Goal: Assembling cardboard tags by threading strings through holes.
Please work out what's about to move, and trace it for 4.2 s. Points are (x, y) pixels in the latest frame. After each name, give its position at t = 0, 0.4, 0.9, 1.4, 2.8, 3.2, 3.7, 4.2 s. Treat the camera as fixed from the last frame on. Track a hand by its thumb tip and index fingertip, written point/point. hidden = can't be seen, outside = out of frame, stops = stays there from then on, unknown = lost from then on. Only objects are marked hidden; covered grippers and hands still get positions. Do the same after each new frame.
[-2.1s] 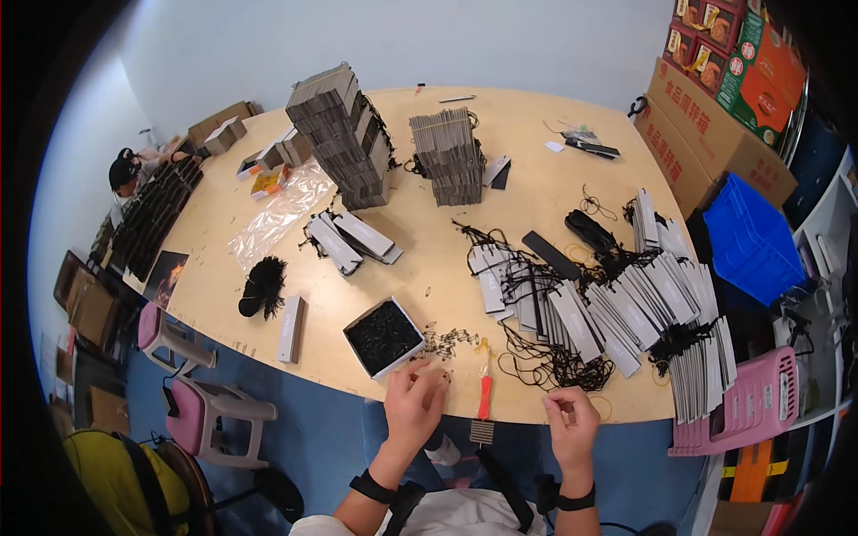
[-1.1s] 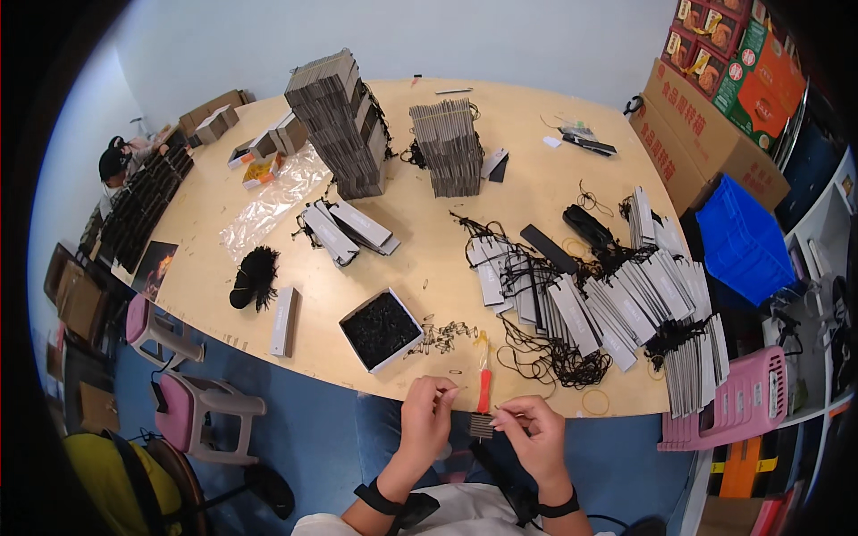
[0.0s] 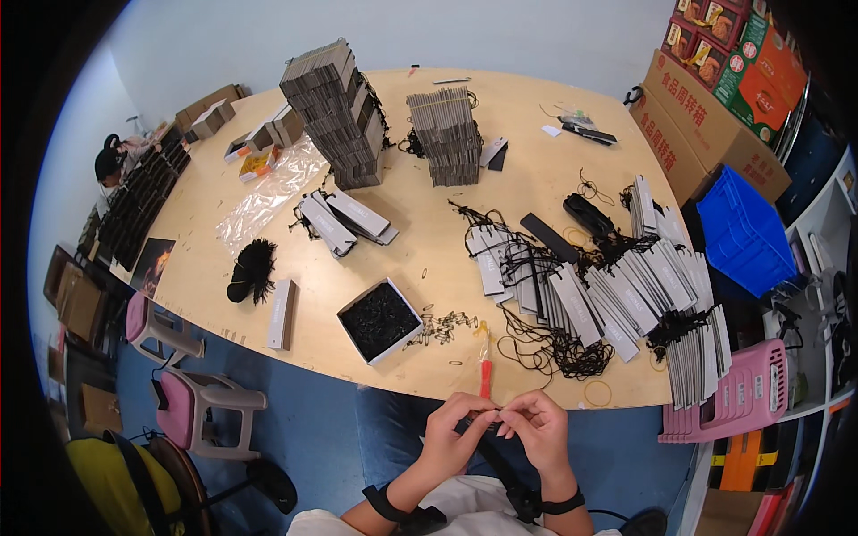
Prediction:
thin black string: (497, 411) (494, 420) (517, 393) (500, 413) (502, 428) (501, 433) (501, 425) (504, 422)
left hand: (491, 415)/(490, 408) (486, 420)/(484, 417) (416, 387)/(414, 388) (486, 428)/(488, 426) (494, 435)/(496, 426) (492, 437)/(495, 430) (486, 422)/(488, 422) (489, 424)/(489, 410)
right hand: (503, 412)/(507, 408) (499, 428)/(500, 424) (637, 397)/(628, 387) (507, 424)/(511, 430) (503, 430)/(510, 422) (504, 438)/(508, 430) (509, 431)/(515, 426) (515, 421)/(519, 418)

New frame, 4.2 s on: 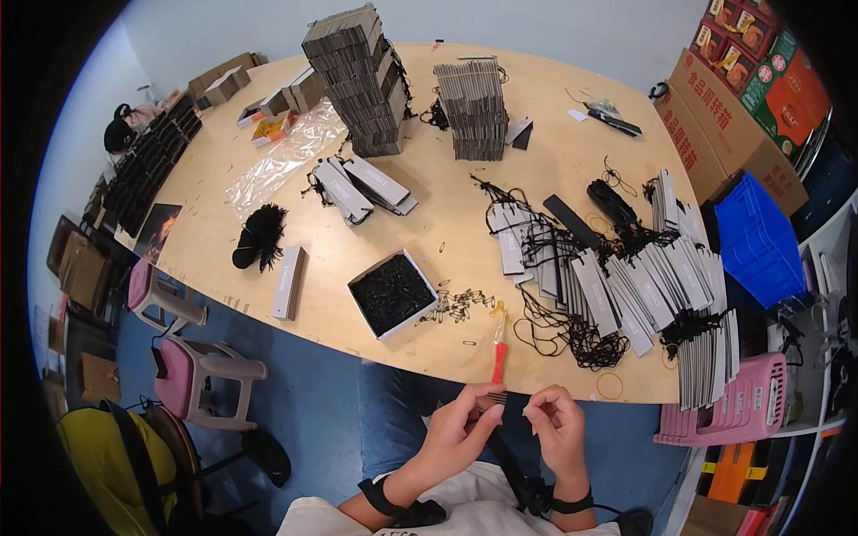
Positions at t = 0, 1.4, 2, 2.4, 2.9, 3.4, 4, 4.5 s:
thin black string: (515, 409) (508, 415) (501, 414) (498, 413) (502, 404) (501, 416) (494, 419) (494, 416)
left hand: (500, 410)/(501, 395) (496, 421)/(498, 414) (487, 408)/(488, 404) (491, 418)/(495, 421) (477, 405)/(486, 409) (494, 422)/(495, 419) (486, 414)/(490, 420) (486, 414)/(490, 417)
right hand: (526, 408)/(530, 406) (513, 415)/(518, 408) (509, 415)/(514, 410) (505, 413)/(512, 409) (520, 406)/(527, 403) (509, 414)/(515, 408) (498, 420)/(504, 413) (503, 422)/(506, 415)

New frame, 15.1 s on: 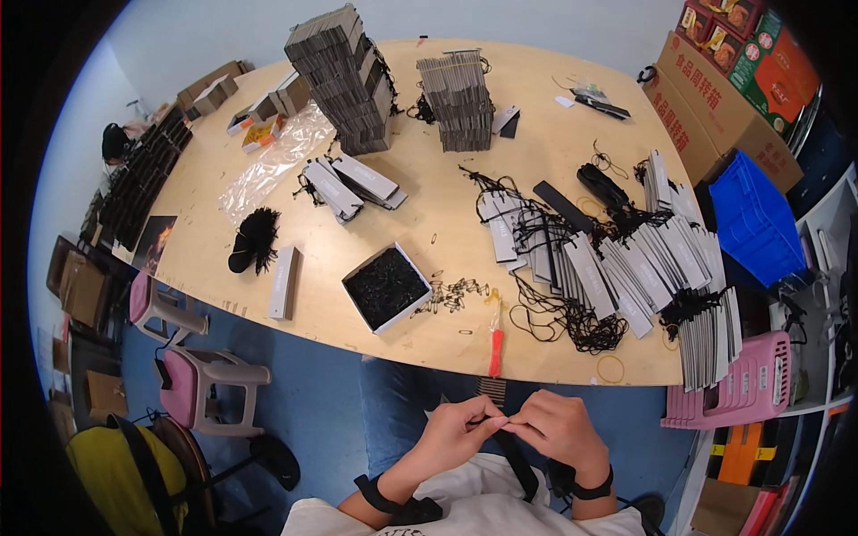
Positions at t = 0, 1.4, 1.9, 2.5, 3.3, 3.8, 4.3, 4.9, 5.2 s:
thin black string: (507, 422) (534, 406) (532, 404) (527, 403) (522, 412) (511, 415) (493, 422) (494, 423) (500, 430)
left hand: (502, 421)/(500, 421) (483, 415)/(482, 402) (479, 411)/(485, 401) (476, 415)/(491, 402) (475, 421)/(486, 414) (483, 417)/(484, 407) (483, 425)/(483, 419) (488, 427)/(488, 422) (496, 445)/(498, 439)
right hand: (510, 428)/(519, 422) (571, 409)/(576, 409) (566, 409)/(571, 408) (552, 408)/(557, 406) (544, 408)/(550, 406) (530, 421)/(538, 417) (504, 429)/(506, 421) (501, 430)/(504, 426) (508, 431)/(514, 425)

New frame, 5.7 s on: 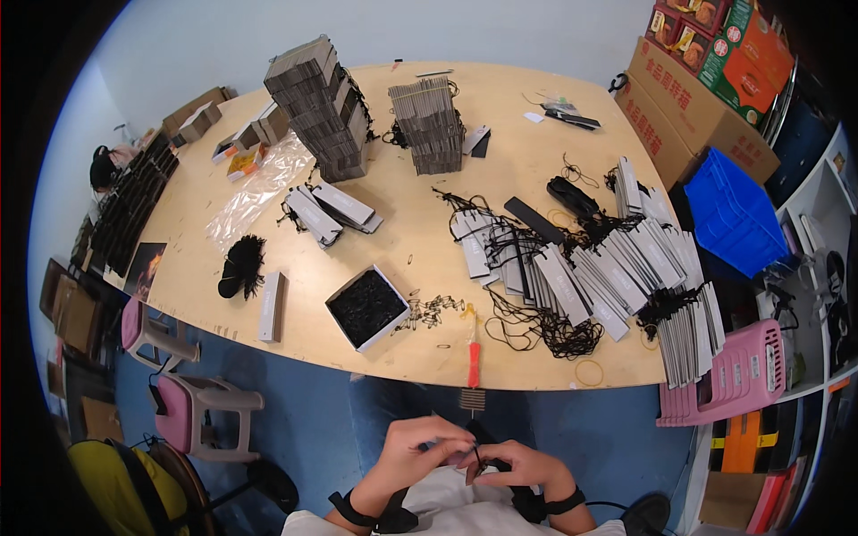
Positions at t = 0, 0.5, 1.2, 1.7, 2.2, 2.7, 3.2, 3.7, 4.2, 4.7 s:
thin black string: (476, 452) (427, 404) (431, 405) (425, 396) (431, 332) (518, 294) hidden hidden hidden hidden
grey and black cardboard tag: (493, 464) (501, 429) (507, 425) (511, 415) (525, 326) (560, 298) stops
left hand: (462, 442)/(465, 433) (384, 376)/(387, 378) (386, 380)/(388, 382) (376, 375)/(380, 375) (370, 373)/(372, 361) (440, 360)/(436, 345) (438, 355)/(430, 352) (440, 358)/(432, 355) unknown
right hand: (480, 482)/(462, 465) (508, 447)/(505, 442) (517, 428)/(520, 434) (529, 423)/(526, 402) (558, 348)/(557, 336) (577, 338)/(586, 318) (543, 335)/(547, 333) (541, 336)/(546, 336) (544, 331)/(551, 329) (547, 330)/(552, 328)

